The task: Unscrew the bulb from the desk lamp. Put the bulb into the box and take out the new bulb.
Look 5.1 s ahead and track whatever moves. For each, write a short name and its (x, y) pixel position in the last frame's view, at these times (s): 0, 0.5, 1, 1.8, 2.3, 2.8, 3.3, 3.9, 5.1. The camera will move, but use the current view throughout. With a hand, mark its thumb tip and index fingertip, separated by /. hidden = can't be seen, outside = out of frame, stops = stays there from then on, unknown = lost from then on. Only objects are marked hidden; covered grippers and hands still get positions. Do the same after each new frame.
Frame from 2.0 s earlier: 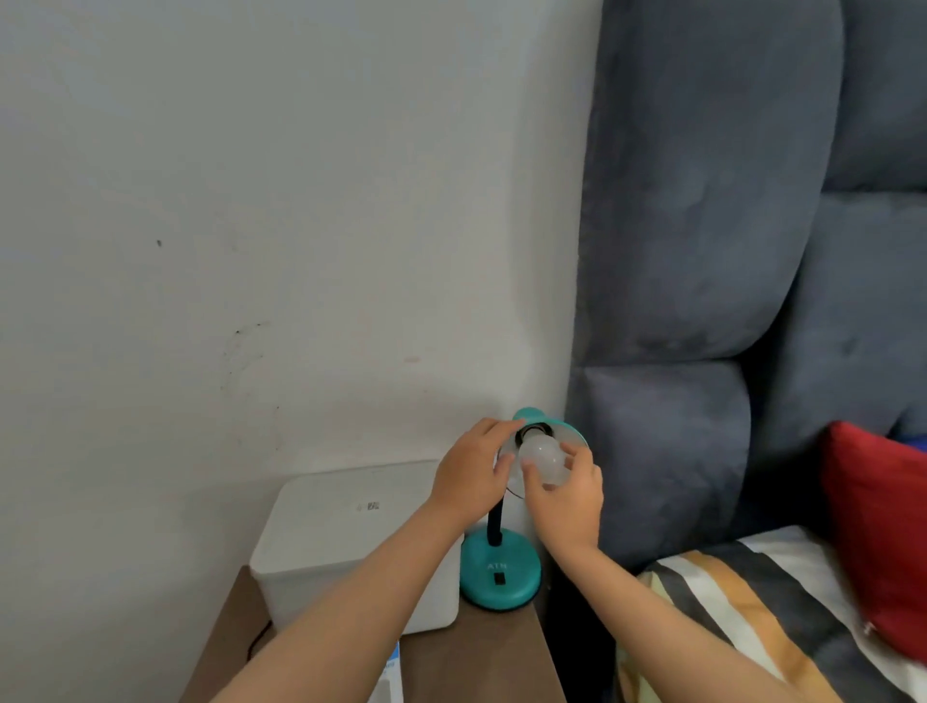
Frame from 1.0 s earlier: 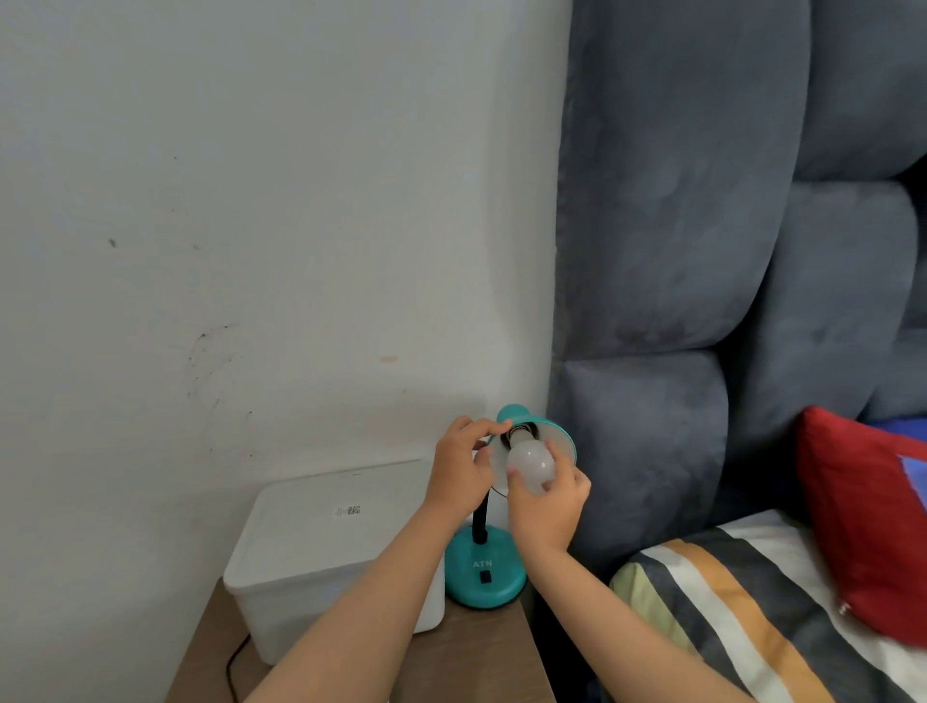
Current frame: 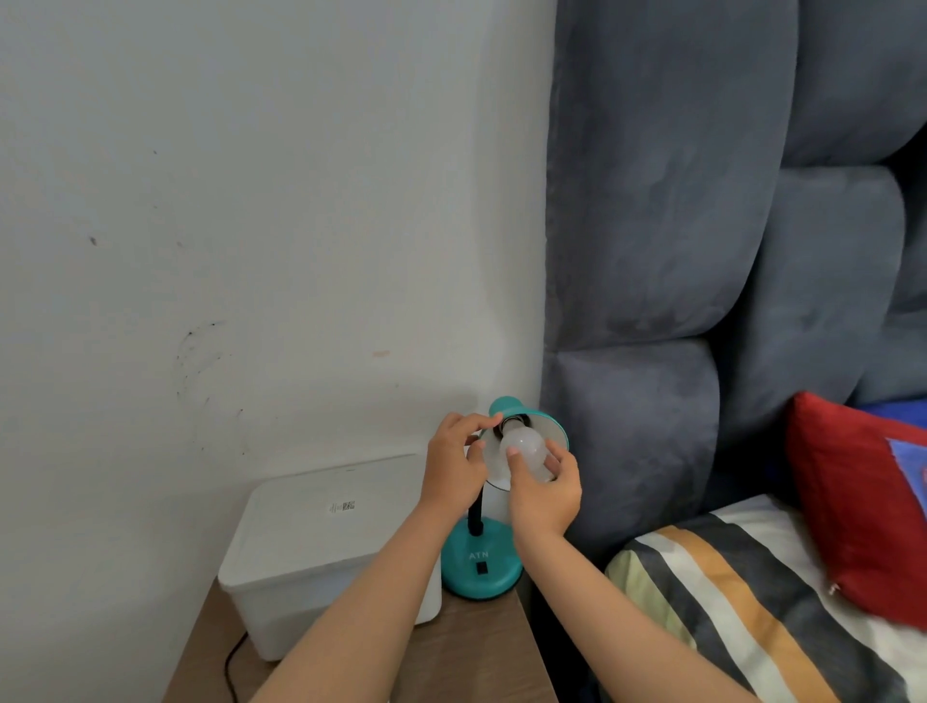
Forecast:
white light bulb: (524, 448) (526, 450) (524, 449) (524, 449) (526, 449) (525, 445) (531, 482) (420, 691) hidden
blue and white bulb carton: (321, 622) (321, 622) (321, 622) (321, 622) (321, 622) (321, 622) (321, 622) (321, 622) (335, 673)
left hand: (478, 440)/(503, 416) (480, 442)/(505, 417) (479, 442)/(502, 417) (477, 444)/(502, 419) (476, 444)/(501, 419) (477, 445)/(500, 419) (478, 458)/(481, 418) (344, 662)/(302, 626) (352, 661)/(326, 634)
right hand: (509, 444)/(546, 437) (514, 452)/(540, 434) (507, 452)/(532, 433) (504, 459)/(537, 434) (503, 442)/(539, 430) (508, 442)/(548, 439) (505, 485)/(547, 464) (410, 674)/(446, 650) (369, 660)/(372, 630)

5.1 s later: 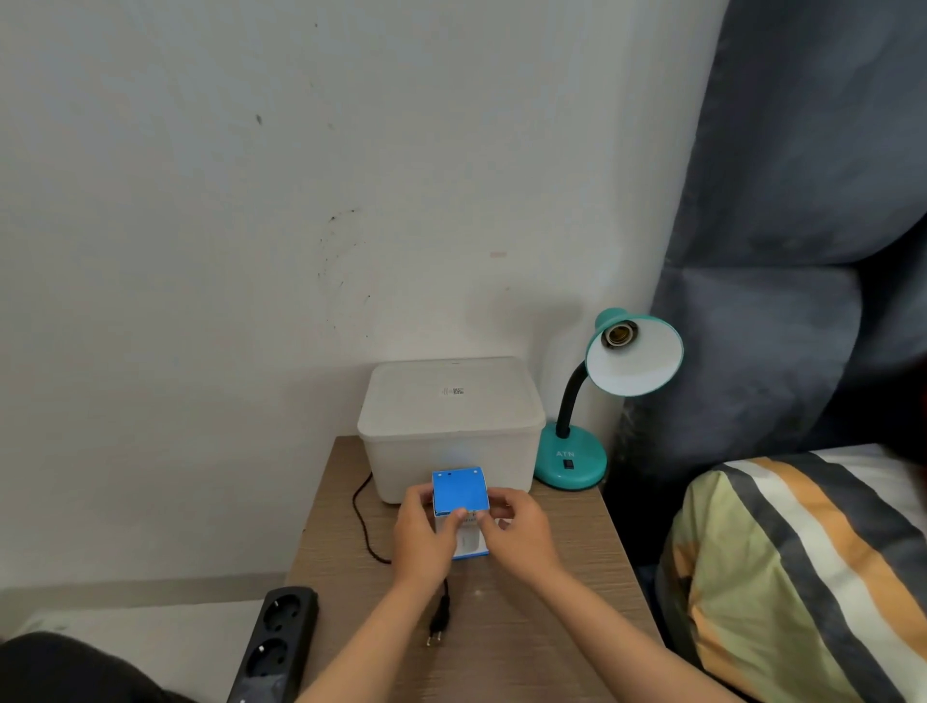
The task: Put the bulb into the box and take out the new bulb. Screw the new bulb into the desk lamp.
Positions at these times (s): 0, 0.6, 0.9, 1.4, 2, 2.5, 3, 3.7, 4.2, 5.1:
white light bulb: hidden (455, 507) (455, 507) (451, 511) (457, 500) (494, 490) (493, 521) (507, 579) (530, 513) (645, 360)
blue and white bulb carton: (462, 510) (457, 521) (456, 525) (454, 534) (454, 539) (454, 532) (452, 534) (453, 536) (459, 537) (515, 527)
left hand: (464, 510)/(444, 486) (456, 518)/(437, 478) (464, 526)/(430, 463) (455, 541)/(431, 474) (456, 540)/(432, 472) (455, 540)/(429, 477) (456, 538)/(438, 489) (456, 538)/(443, 503) (465, 533)/(448, 493) (604, 343)/(615, 308)
right hand: (479, 511)/(481, 490) (470, 517)/(484, 478) (474, 515)/(480, 460) (453, 509)/(460, 478) (448, 502)/(464, 466) (496, 436)/(491, 461) (466, 468)/(472, 450) (467, 517)/(467, 503) (522, 520)/(525, 480) (624, 376)/(656, 343)

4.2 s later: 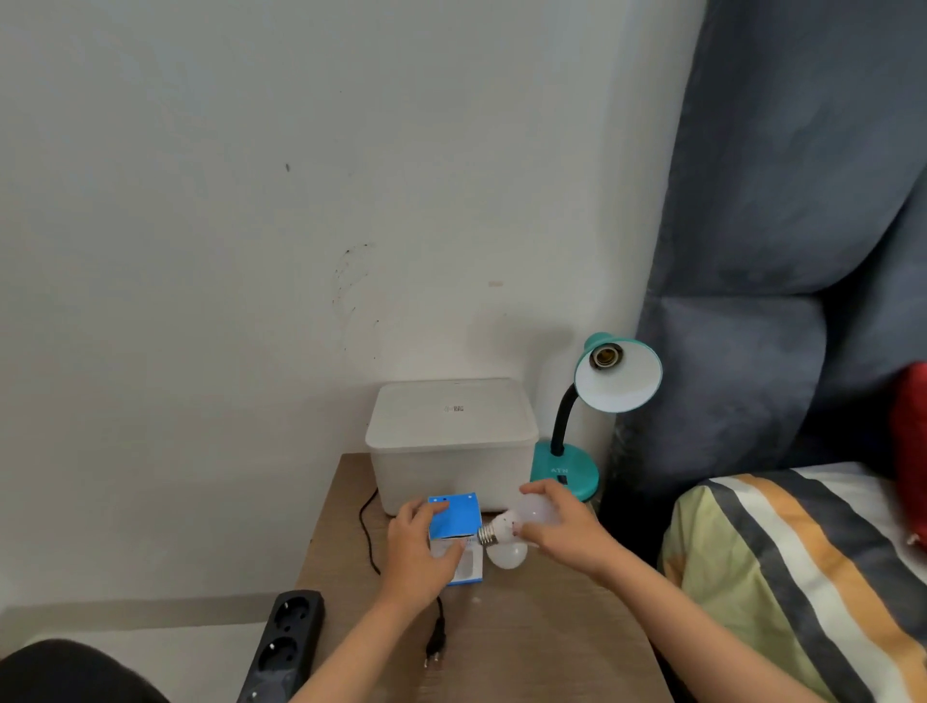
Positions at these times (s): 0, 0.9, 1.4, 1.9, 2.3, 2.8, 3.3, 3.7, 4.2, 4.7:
white light bulb: (523, 517) (627, 379) (618, 376) stops
blue and white bulb carton: (458, 536) (527, 504) stops
left hand: (463, 538)/(448, 502) (589, 363)/(599, 332) (581, 360)/(602, 339) stops
right hand: (516, 524)/(519, 488) (608, 393)/(636, 364) (604, 393)/(623, 360) (613, 370)/(638, 362) (607, 371)/(638, 372) (615, 370)/(642, 377) (612, 372)/(647, 370) (604, 380)/(641, 366) (608, 374)/(641, 375) (600, 380)/(642, 367)

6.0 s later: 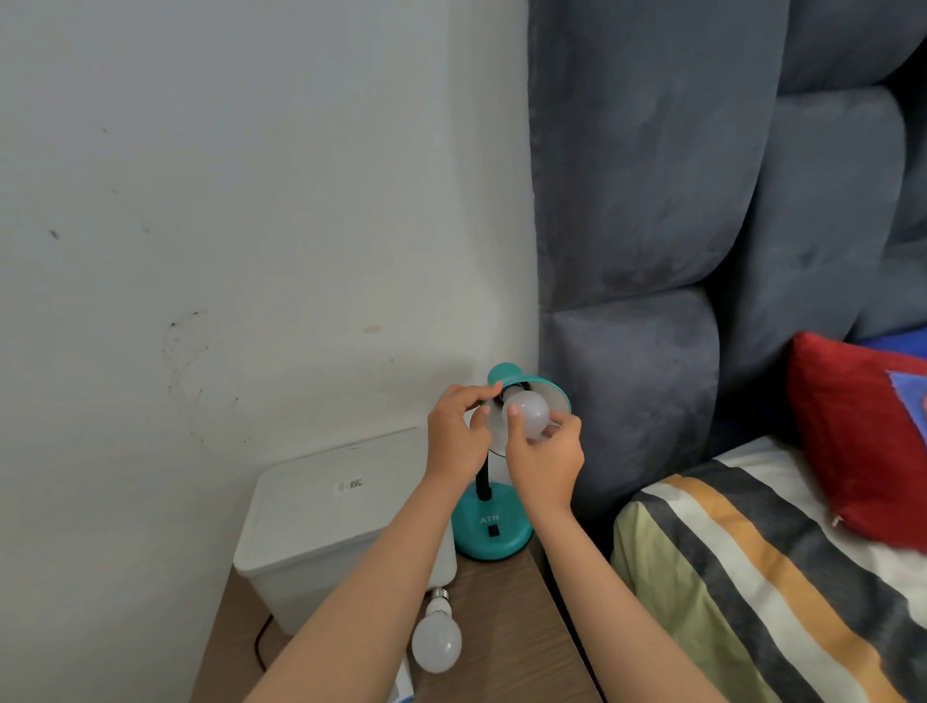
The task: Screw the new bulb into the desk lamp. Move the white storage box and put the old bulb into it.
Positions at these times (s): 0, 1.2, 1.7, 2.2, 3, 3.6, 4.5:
white storage box lid: (343, 493) (343, 493) (343, 493) (343, 493) (343, 493) (346, 489) (343, 464)
left hand: (483, 408)/(499, 386) (483, 408)/(499, 386) (483, 406)/(499, 385) (483, 406)/(500, 385) (488, 420)/(486, 382) (335, 515)/(263, 491) (308, 525)/(249, 495)
right hand: (514, 409)/(549, 409) (504, 423)/(545, 400) (505, 425)/(537, 399) (508, 420)/(539, 397) (513, 438)/(538, 405) (384, 511)/(429, 451) (358, 514)/(406, 455)

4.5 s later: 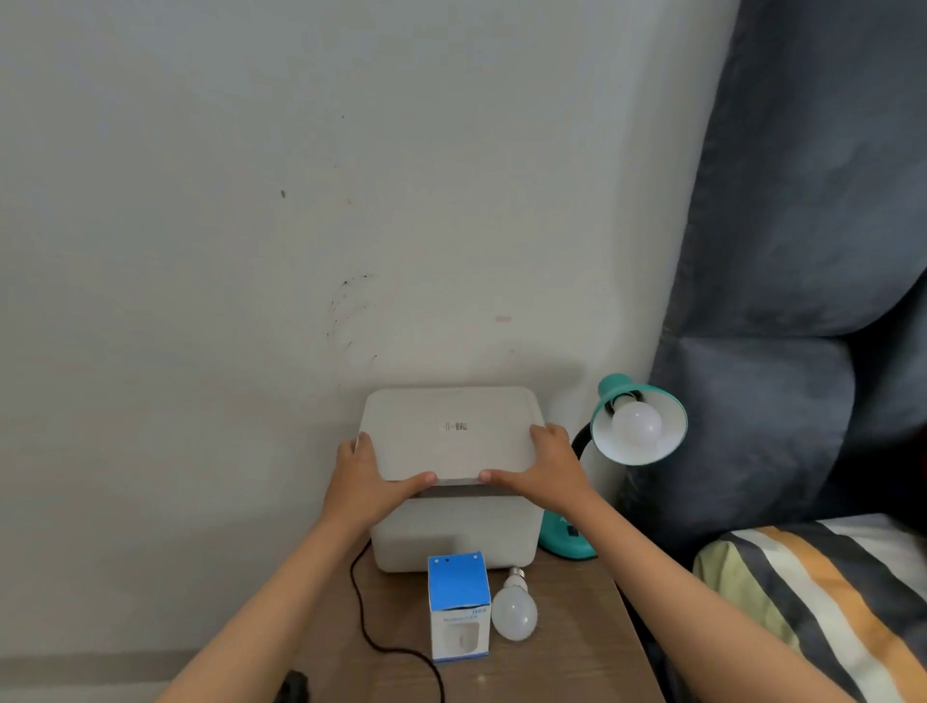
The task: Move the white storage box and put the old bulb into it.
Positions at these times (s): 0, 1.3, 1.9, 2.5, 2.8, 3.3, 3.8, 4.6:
white light bulb: (514, 609) (514, 609) (514, 609) (514, 609) (509, 612) (547, 595) (489, 437) (470, 444)
white storage box lid: (452, 433) outside outside outside stops
left hand: (436, 475)/(384, 438) outside outside (457, 647)/(415, 599) (421, 514)/(373, 483) (432, 481)/(374, 461) (443, 487)/(366, 454) (443, 486)/(366, 453)
right hand: (479, 476)/(520, 437) outside outside outside/(577, 648) (518, 642)/(507, 573) (522, 611)/(545, 582) (474, 448)/(507, 414) (466, 440)/(494, 424)

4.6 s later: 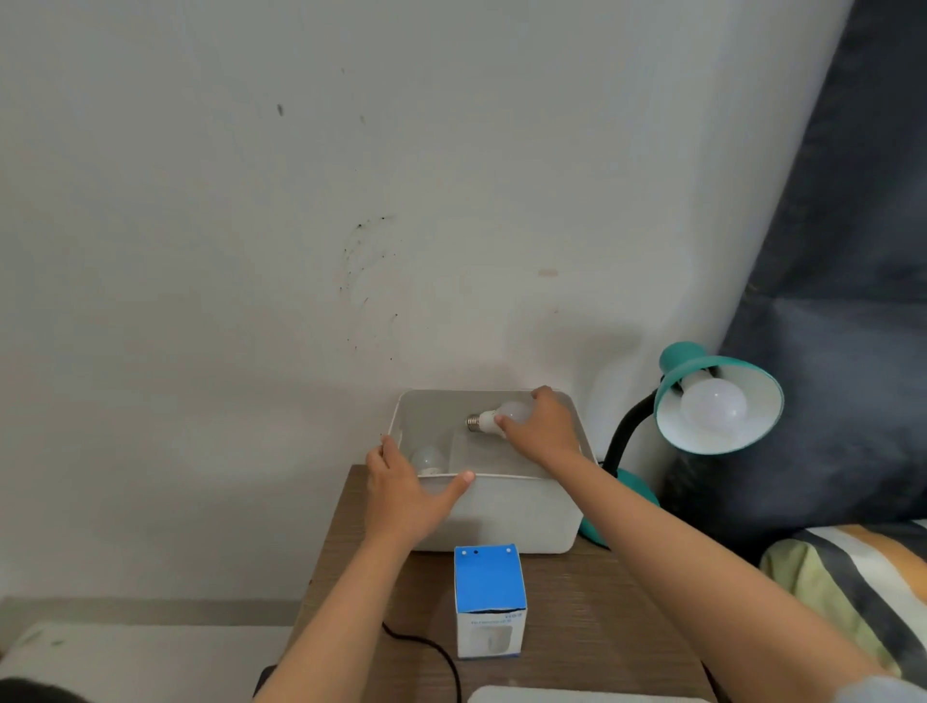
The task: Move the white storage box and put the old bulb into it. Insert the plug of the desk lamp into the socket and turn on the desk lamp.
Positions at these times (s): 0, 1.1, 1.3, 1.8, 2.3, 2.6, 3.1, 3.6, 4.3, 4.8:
white light bulb: (503, 419) (520, 449) (520, 449) (520, 449) hidden hidden hidden hidden hidden hidden
white storage box lid: (579, 696) outside outside (547, 541) (489, 420) (485, 427) (485, 431) (485, 434) (488, 447) (488, 447)
left hand: (472, 470)/(384, 428) outside outside (507, 669)/(444, 600) (444, 443)/(415, 446) (444, 448)/(417, 455) (442, 449)/(416, 444) (455, 442)/(416, 404) (331, 701)/(304, 636) outside
right hand: (499, 415)/(531, 397) outside outside (663, 673)/(694, 578) (542, 450)/(566, 432) (529, 446)/(555, 422) (521, 449)/(549, 410) (507, 433)/(541, 398) (413, 699)/(425, 695) outside

